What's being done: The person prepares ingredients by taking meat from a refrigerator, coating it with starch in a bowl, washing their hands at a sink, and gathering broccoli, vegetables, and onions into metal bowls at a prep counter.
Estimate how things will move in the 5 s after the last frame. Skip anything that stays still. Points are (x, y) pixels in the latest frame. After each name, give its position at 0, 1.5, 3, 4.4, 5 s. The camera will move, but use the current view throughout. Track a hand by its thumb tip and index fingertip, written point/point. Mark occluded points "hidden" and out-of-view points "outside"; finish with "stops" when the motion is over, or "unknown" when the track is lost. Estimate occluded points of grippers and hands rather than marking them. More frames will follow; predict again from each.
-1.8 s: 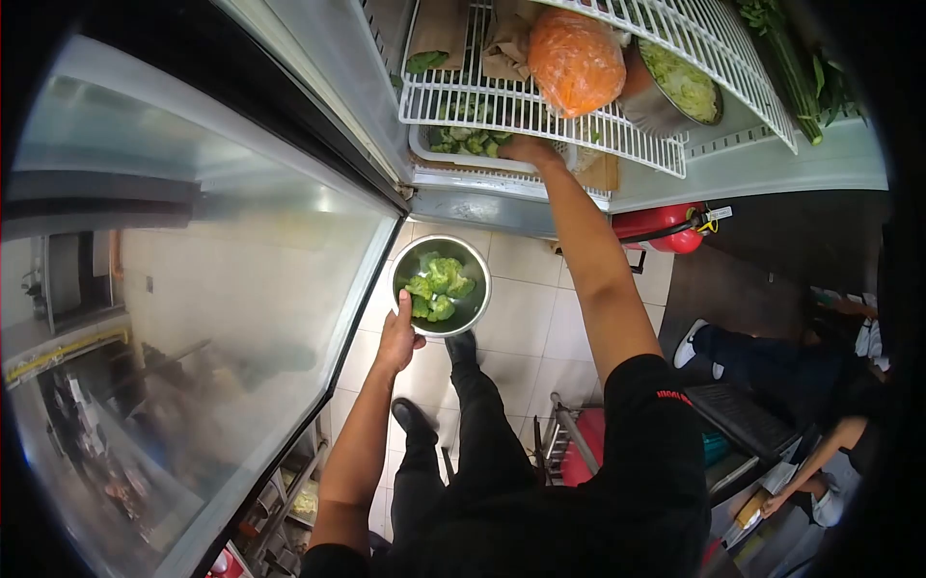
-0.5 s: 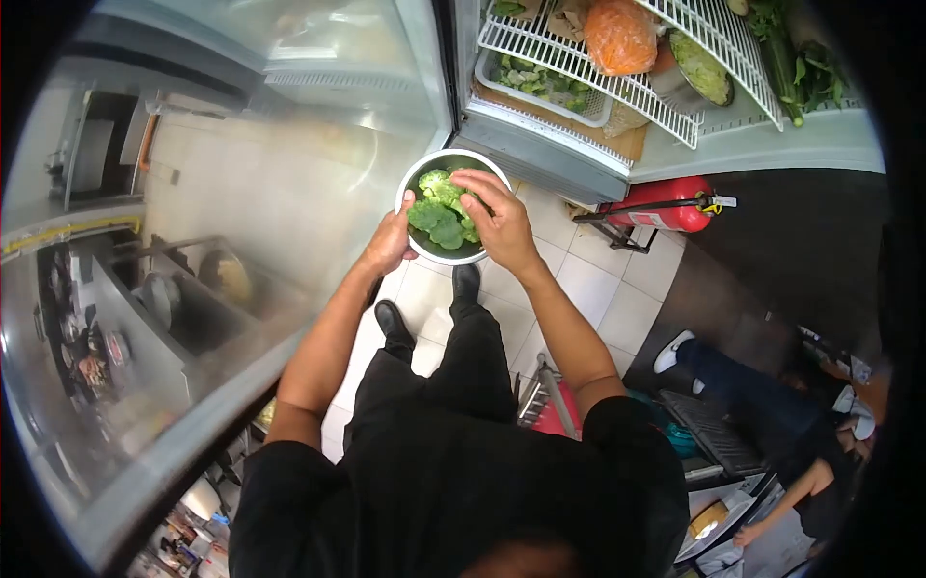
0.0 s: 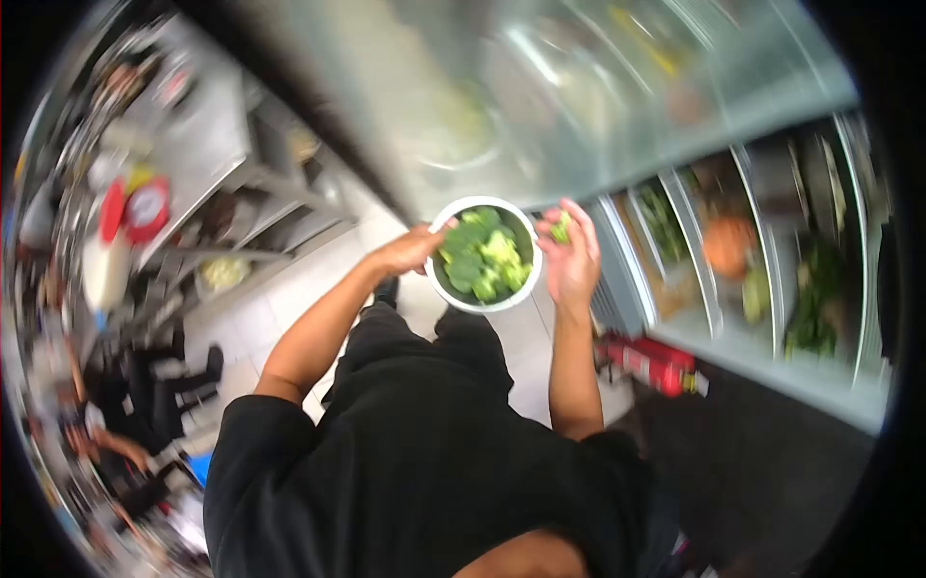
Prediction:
steel bowl for broccoli: (483, 254) (94, 206) (87, 210) (179, 352) (92, 388)
handful of broccoli florets: (475, 253) (91, 208) (84, 212) (177, 359) (91, 392)
glass refrigerator door: (550, 94) (551, 180) (556, 89) hidden hidden
left hand: (456, 221)/(456, 246) (96, 237)/(106, 242) (87, 240)/(94, 239) (207, 346)/(214, 343) (118, 388)/(121, 384)
right hand: (575, 223)/(566, 206) (412, 271)/(429, 274) (397, 224)/(409, 230) (481, 304)/(477, 303) (343, 289)/(354, 288)

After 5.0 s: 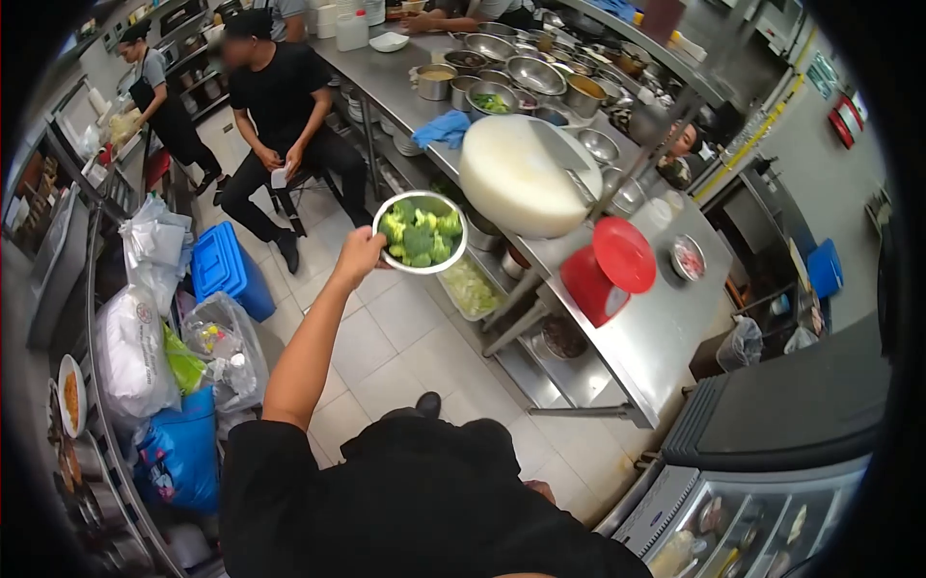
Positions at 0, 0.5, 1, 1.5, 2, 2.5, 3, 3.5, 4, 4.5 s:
steel bowl for broccoli: (420, 233) (382, 110) (386, 83) (434, 37) stops
handful of broccoli florets: (418, 237) (389, 83) (385, 56) (435, 21) (435, 21) (435, 21) hidden hidden hidden hidden
steel bowl for pale strips: hidden (598, 148) (598, 148) (598, 148) (598, 148) (600, 153) (620, 125) (471, 93) (372, 119) (366, 111)
left hand: (384, 237)/(390, 241) (367, 106)/(370, 109) (375, 74)/(376, 81) (412, 71)/(407, 72) (435, 43)/(438, 39) (459, 132)/(466, 129) (451, 132)/(452, 134) (445, 95)/(444, 98) (349, 117)/(347, 115) (345, 114)/(343, 116)
right hand: (527, 489)/(529, 496) (491, 353)/(493, 360) (465, 267)/(466, 274) (442, 306)/(438, 311) (468, 255)/(460, 264) (614, 165)/(618, 168) (632, 139)/(639, 143) (495, 95)/(503, 95) (392, 100)/(393, 97) (426, 102)/(421, 104)

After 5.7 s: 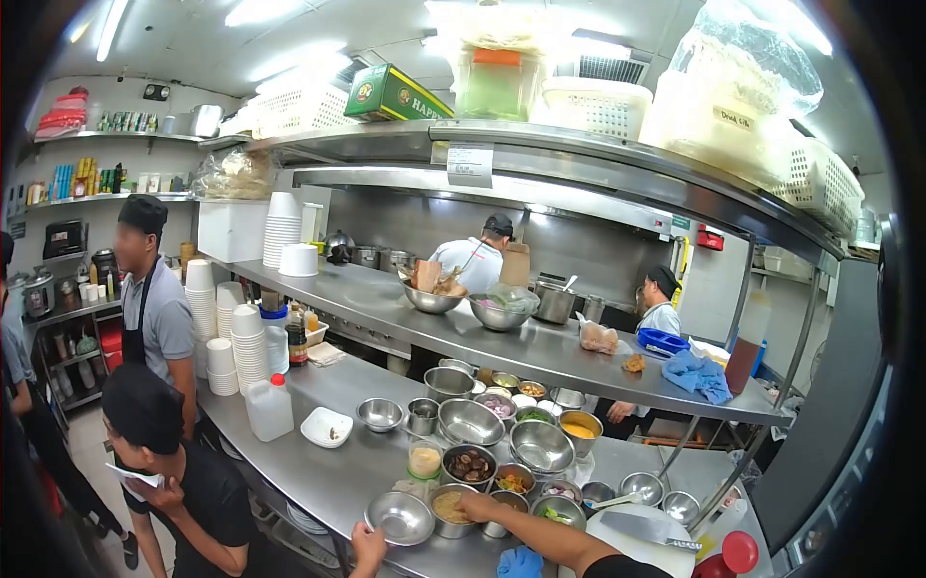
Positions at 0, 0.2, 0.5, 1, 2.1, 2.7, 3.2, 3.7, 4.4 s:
steel bowl for broccoli: (379, 415) (379, 415) (379, 415) (379, 415) (379, 415) (379, 415) (379, 415) (378, 412) (426, 396)
steel bowl for pale strips: (399, 517) (392, 514) (383, 502) (396, 494) (381, 500) (370, 475) (363, 461) (366, 456) (388, 411)
pinch of pale vegetable strips: hidden (452, 506) (452, 507) (454, 487) (375, 508) (358, 471) (360, 444) (364, 438) (419, 407)
left hand: (380, 530)/(373, 534) (373, 526)/(365, 529) (366, 514)/(360, 517) (380, 501)/(375, 509) (364, 509)/(361, 515) (357, 484)/(354, 489) (354, 467)/(353, 474) (355, 464)/(354, 472) (357, 460)/(355, 461)
right hand: (463, 517)/(462, 512) (459, 509)/(461, 506) (457, 508)/(461, 507) (465, 486)/(464, 491) (392, 492)/(393, 490) (380, 478)/(369, 470) (371, 458)/(366, 456) (387, 426)/(386, 423) (437, 409)/(439, 409)

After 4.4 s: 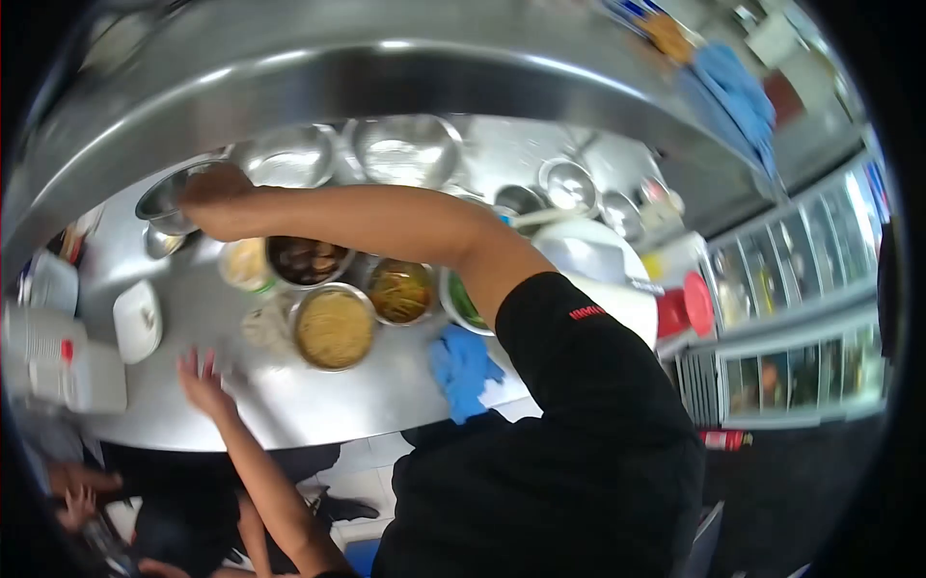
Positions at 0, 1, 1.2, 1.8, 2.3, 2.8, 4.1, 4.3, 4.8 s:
left hand: (183, 356)/(184, 348) (405, 503)/(381, 492) (465, 523)/(436, 516) outside outside (530, 554)/(513, 559) (716, 426)/(721, 419) (731, 403)/(728, 390) (723, 386)/(716, 365)
right hand: (197, 218)/(201, 209) (633, 236)/(624, 220) (564, 399)/(551, 378) (427, 364)/(426, 354) (432, 345)/(432, 331) (398, 357)/(397, 353) (714, 463)/(716, 461) (750, 441)/(751, 439) (785, 426)/(781, 427)

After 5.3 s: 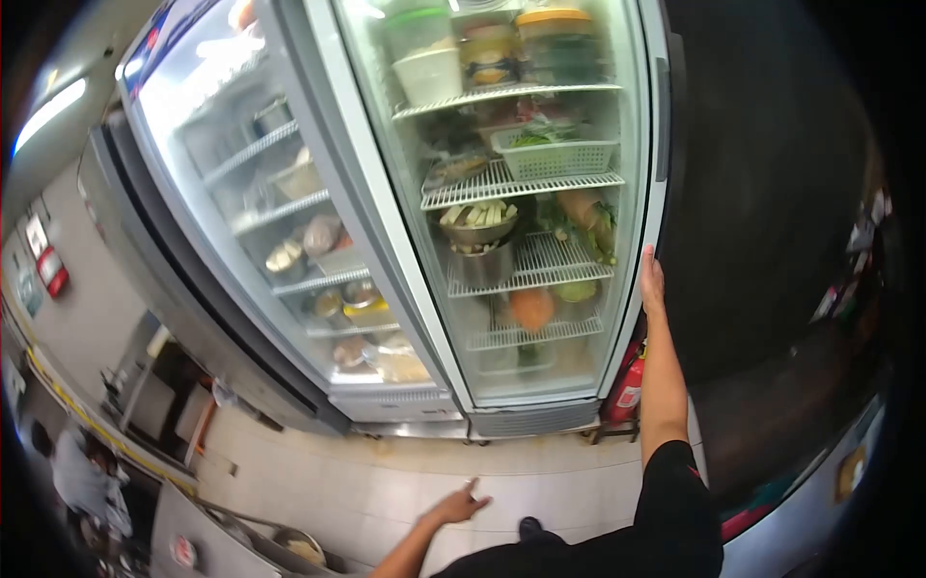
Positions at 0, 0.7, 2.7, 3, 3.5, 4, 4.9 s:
glass refrigerator door: (521, 202) (495, 347) hidden (280, 254) (258, 296) (254, 307) outside
plastic bag of green vegetables: hidden hidden hidden hidden hidden (440, 150) outside
left hand: (489, 503)/(470, 481) (493, 563)/(480, 525) unknown
right hand: (649, 250)/(645, 263) (568, 505)/(586, 498) unknown

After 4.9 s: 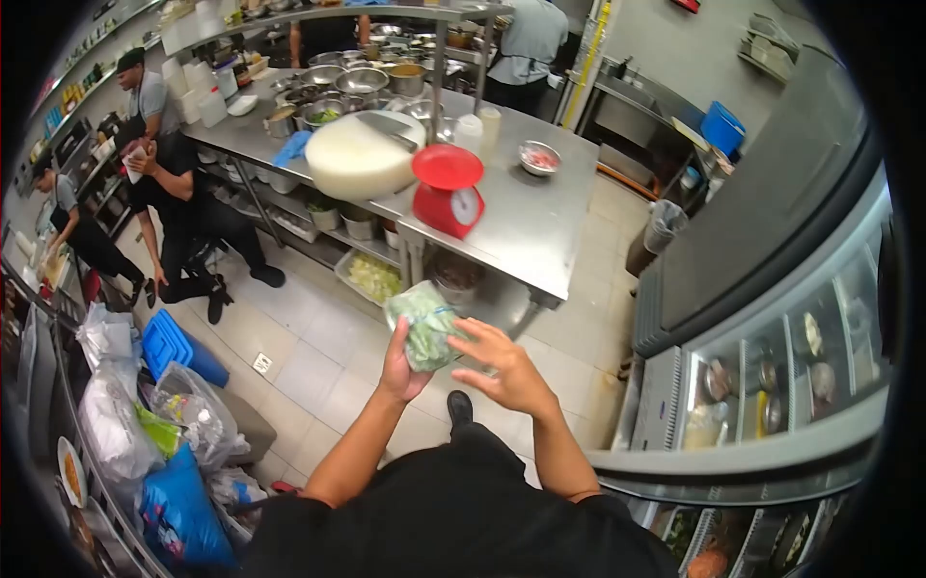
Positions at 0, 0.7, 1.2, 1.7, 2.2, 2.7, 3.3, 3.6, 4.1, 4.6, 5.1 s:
plastic bag of green vegetables: (425, 325) (264, 267) (253, 203) (248, 169) (264, 156) (280, 140) (323, 122) (308, 97) (279, 106) (293, 114) (306, 130)
empty steel bowl: hidden (414, 107) (429, 117) (422, 113) (364, 91) (324, 120) (322, 122) (336, 122) (350, 142) (328, 113) (324, 110)
left hand: (393, 319)/(434, 309) (241, 268)/(259, 264) (237, 195)/(250, 200) (237, 158)/(242, 166) (252, 150)/(259, 150) (273, 127)/(279, 131) (328, 97)/(332, 98) (301, 71)/(304, 83) (271, 82)/(275, 92) (303, 90)/(305, 98) (316, 105)/(320, 114)
right hand: (464, 370)/(459, 337) (414, 108)/(419, 108) (443, 126)/(447, 127) (436, 115)/(442, 117) (360, 98)/(366, 96) (318, 127)/(325, 116) (334, 103)/(334, 105) (339, 131)/(348, 125) (366, 138)/(364, 142) (326, 126)/(331, 119) (312, 116)/(310, 119)

